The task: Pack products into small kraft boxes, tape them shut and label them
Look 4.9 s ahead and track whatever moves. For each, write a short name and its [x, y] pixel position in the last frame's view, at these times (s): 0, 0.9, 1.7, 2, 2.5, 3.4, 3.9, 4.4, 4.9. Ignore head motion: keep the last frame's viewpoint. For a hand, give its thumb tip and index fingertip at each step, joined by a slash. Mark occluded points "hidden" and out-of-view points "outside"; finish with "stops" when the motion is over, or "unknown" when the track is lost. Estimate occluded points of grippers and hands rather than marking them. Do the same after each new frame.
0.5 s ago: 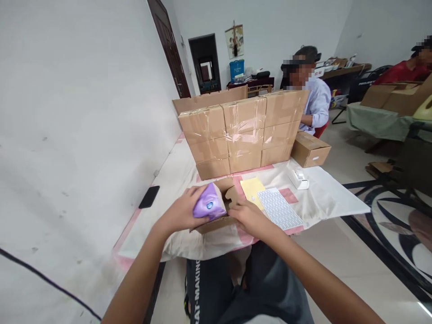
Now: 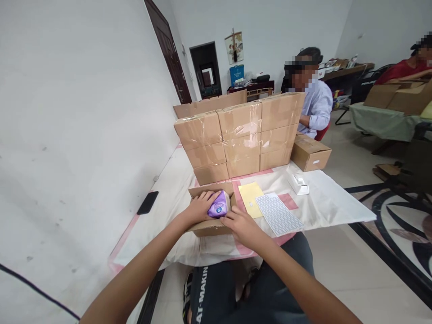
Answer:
clear tape strip: hidden hidden hidden hidden hidden [257, 199] [219, 228] [209, 210] [213, 210]
right hand: [232, 225]/[220, 223] [242, 229]/[231, 225] [296, 188]/[299, 184] [303, 182]/[305, 185] [303, 182]/[303, 186] [260, 204]/[260, 206] [221, 232]/[223, 239] [222, 203]/[218, 196] [220, 205]/[219, 199]

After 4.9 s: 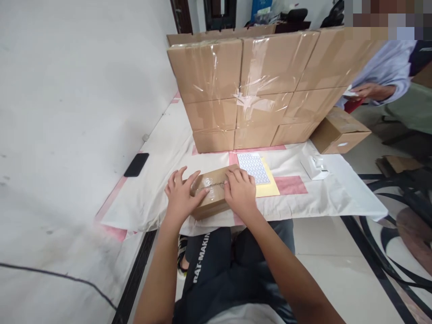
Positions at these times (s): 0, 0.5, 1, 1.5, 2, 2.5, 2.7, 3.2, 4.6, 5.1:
white patterned sticker sheet: [351, 92] [351, 92] [382, 137] [297, 159] [277, 158] [283, 162] stops
yellow sheet: [269, 184] [269, 184] [269, 184] [269, 184] [269, 184] [269, 184] [269, 184] hidden [359, 81] hidden
right hand: [226, 181]/[224, 174] [280, 166]/[280, 163] [393, 147]/[399, 141] [309, 162]/[313, 158] [289, 159]/[291, 164] [300, 187]/[300, 185] [273, 185]/[275, 179] unknown

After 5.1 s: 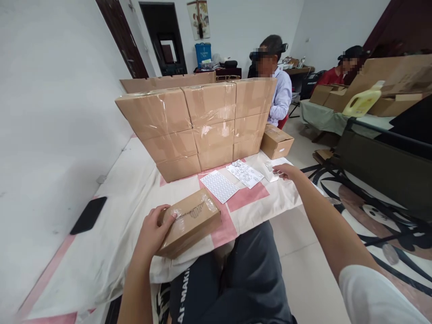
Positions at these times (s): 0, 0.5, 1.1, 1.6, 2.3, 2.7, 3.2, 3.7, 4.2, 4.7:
small kraft box: [189, 222] [188, 223] [186, 225] [196, 216] [190, 220] [190, 222] [193, 214] [186, 224] stops
clear tape strip: hidden hidden hidden hidden hidden hidden [273, 181] [191, 266] [181, 269] [183, 212]
left hand: [175, 213]/[171, 209] [175, 214]/[170, 210] [175, 212]/[169, 210] [179, 209]/[174, 208] [180, 209]/[173, 208] [180, 210]/[173, 208] [169, 208]/[171, 205] [185, 274]/[185, 267] [157, 273]/[163, 275] [169, 220]/[168, 221]

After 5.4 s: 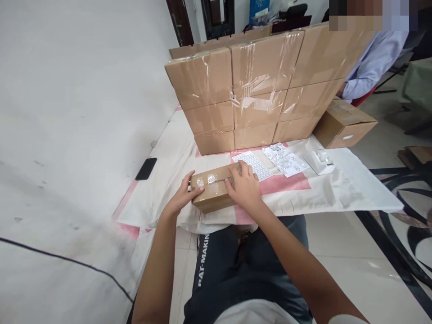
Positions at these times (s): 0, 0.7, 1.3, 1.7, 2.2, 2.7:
small kraft box: [216, 187] [222, 178] [210, 174] stops
sheet of small white labels: [254, 165] [249, 175] [250, 173] [257, 175] [256, 179] [255, 185]
left hand: [203, 185]/[197, 173] [199, 174]/[194, 172] [269, 183]/[274, 184] [256, 169]/[251, 160] [251, 165]/[251, 159] [247, 165]/[251, 162]
right hand: [227, 180]/[229, 169] [246, 161]/[250, 153] [249, 160]/[248, 156] [256, 161]/[259, 162] [255, 163]/[252, 166] [252, 166]/[253, 168]

